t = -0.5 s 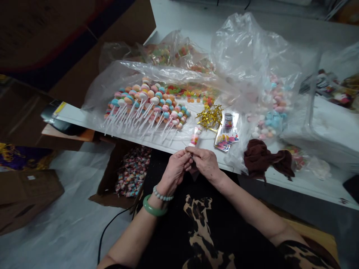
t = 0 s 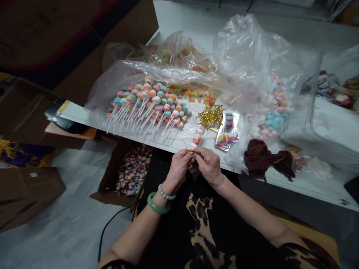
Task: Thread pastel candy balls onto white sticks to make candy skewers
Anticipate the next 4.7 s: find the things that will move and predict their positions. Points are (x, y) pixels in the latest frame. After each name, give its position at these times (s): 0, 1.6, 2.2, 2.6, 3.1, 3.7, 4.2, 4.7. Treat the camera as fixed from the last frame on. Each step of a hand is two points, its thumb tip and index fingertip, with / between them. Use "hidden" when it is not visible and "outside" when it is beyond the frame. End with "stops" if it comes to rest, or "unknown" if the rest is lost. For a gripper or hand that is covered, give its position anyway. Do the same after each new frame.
wrapped pastel candy skewer: (196, 140) hidden (174, 173) (145, 170) hidden hidden hidden hidden
clear printed candy wrapper: hidden hidden hidden hidden hidden (232, 131) (196, 151) (158, 151)
gold twist tie: (188, 148) hidden (176, 166) hidden hidden hidden hidden hidden
left hand: (196, 151)/(193, 156) (190, 167)/(186, 172) (179, 178)/(180, 178) (145, 175)/(147, 169) (173, 155)/(175, 158) (199, 153)/(202, 155) (203, 146)/(206, 146) (166, 150)/(164, 150)
right hand: (197, 153)/(192, 151) (193, 167)/(193, 169) (178, 170)/(182, 172) (185, 156)/(185, 159) (185, 136)/(185, 136) (240, 131)/(236, 133) (201, 146)/(201, 151) (165, 122)/(168, 124)

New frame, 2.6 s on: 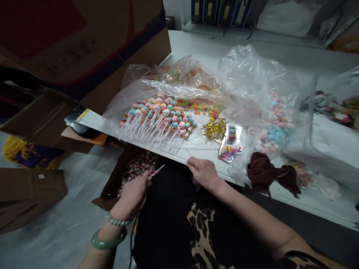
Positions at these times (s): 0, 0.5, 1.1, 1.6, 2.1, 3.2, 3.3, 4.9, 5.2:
pastel candy skewer: hidden hidden hidden hidden (181, 128) (176, 159) (191, 153) hidden (190, 134)
clear printed candy wrapper: hidden hidden (235, 142) (201, 160) (165, 158) hidden hidden (179, 150) (185, 155)
left hand: (150, 181)/(152, 176) (178, 163)/(180, 166) (203, 163)/(206, 165) (207, 155)/(211, 156) (172, 158)/(170, 158) unknown
right hand: (190, 165)/(189, 168) (191, 146)/(190, 146) (243, 144)/(239, 145) (205, 156)/(205, 160) (173, 132)/(175, 134) (185, 172)/(186, 174) (199, 167)/(195, 169) unknown

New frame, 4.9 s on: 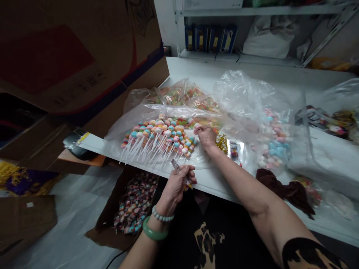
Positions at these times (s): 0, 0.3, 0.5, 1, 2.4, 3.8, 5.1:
pastel candy skewer: hidden (193, 156) (194, 164) (197, 181) (193, 180) (202, 164) (199, 163)
clear printed candy wrapper: (182, 173) (188, 178) (186, 184) hidden (179, 181) (194, 178) (193, 180)
left hand: (191, 165)/(193, 168) (198, 167)/(199, 165) (198, 175)/(199, 175) unknown

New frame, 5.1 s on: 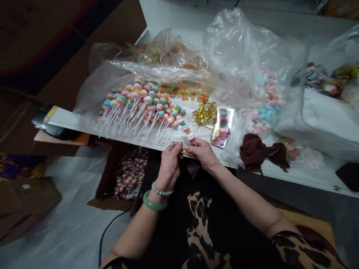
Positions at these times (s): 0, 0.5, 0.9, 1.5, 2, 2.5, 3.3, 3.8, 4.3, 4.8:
pastel candy skewer: (186, 130) (193, 127) (189, 145) (182, 152) (181, 151) (177, 145) (171, 145) (174, 144) (173, 141) (169, 143)
clear printed candy wrapper: (179, 147) (174, 144) (166, 137) (165, 141) (163, 142) (169, 137) (160, 139) (163, 137) (166, 135) (164, 134)
left hand: (184, 143)/(182, 148) (173, 141)/(174, 141) (165, 136)/(167, 136) (165, 139)/(165, 140) (168, 141)/(171, 142) (178, 142)/(181, 144) (156, 132)/(159, 133) (165, 137)/(169, 136) (171, 138)/(178, 141) (164, 130)/(169, 131)
right hand: (187, 145)/(191, 148) (199, 142)/(197, 147) (200, 159)/(196, 163) (195, 162)/(192, 168) (190, 161)/(190, 168) (182, 157)/(180, 160) (182, 158)/(180, 162) (185, 152)/(183, 157) (180, 153)/(178, 158) (177, 157)/(174, 159)

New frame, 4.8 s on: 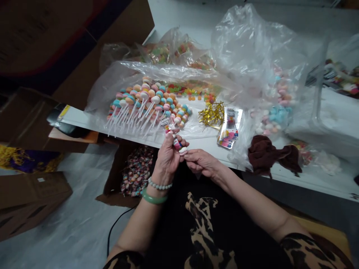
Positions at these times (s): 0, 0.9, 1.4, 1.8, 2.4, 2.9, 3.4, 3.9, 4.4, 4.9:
pastel candy skewer: (177, 143) (182, 145) (182, 143) (178, 142) (179, 140) (180, 143) (180, 141) (183, 133) (185, 136) (184, 137)
clear printed candy wrapper: (172, 134) (181, 143) (181, 143) (177, 141) (178, 139) (179, 142) (179, 140) (182, 132) (185, 136) (184, 136)
left hand: (171, 130)/(177, 131) (184, 140)/(183, 138) (186, 139)/(183, 140) (179, 135)/(180, 139) (175, 133)/(180, 136) (181, 135)/(181, 140) (181, 133)/(182, 137) (193, 144)/(192, 144) (193, 149)/(191, 156) (190, 148)/(190, 152)
right hand: (184, 157)/(181, 159) (191, 150)/(193, 159) (190, 148)/(192, 156) (194, 153)/(194, 159) (188, 150)/(188, 154) (190, 147)/(192, 152) (186, 147)/(190, 154) (192, 149)/(191, 152) (194, 146)/(196, 150) (195, 149)/(190, 143)

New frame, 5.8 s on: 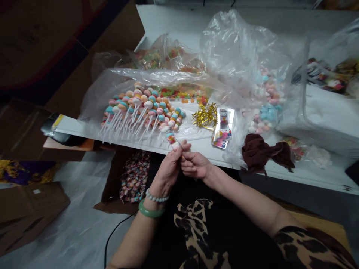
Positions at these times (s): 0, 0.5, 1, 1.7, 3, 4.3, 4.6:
pastel candy skewer: (172, 140) (163, 140) (178, 139) (181, 137) (191, 217) hidden hidden
clear printed candy wrapper: (172, 140) (163, 140) (178, 139) (181, 137) (191, 217) hidden hidden
gold twist tie: hidden hidden (211, 123) (206, 126) (175, 192) hidden hidden
left hand: (183, 148)/(185, 147) (179, 145)/(183, 143) (182, 149)/(183, 155) (180, 145)/(179, 154) (175, 189)/(168, 189) (150, 173)/(148, 174) (196, 161)/(197, 161)
right hand: (178, 151)/(183, 159) (179, 152)/(179, 159) (211, 129)/(207, 130) (214, 128)/(209, 130) (180, 190)/(182, 192) (227, 129)/(233, 126) (243, 125)/(238, 128)

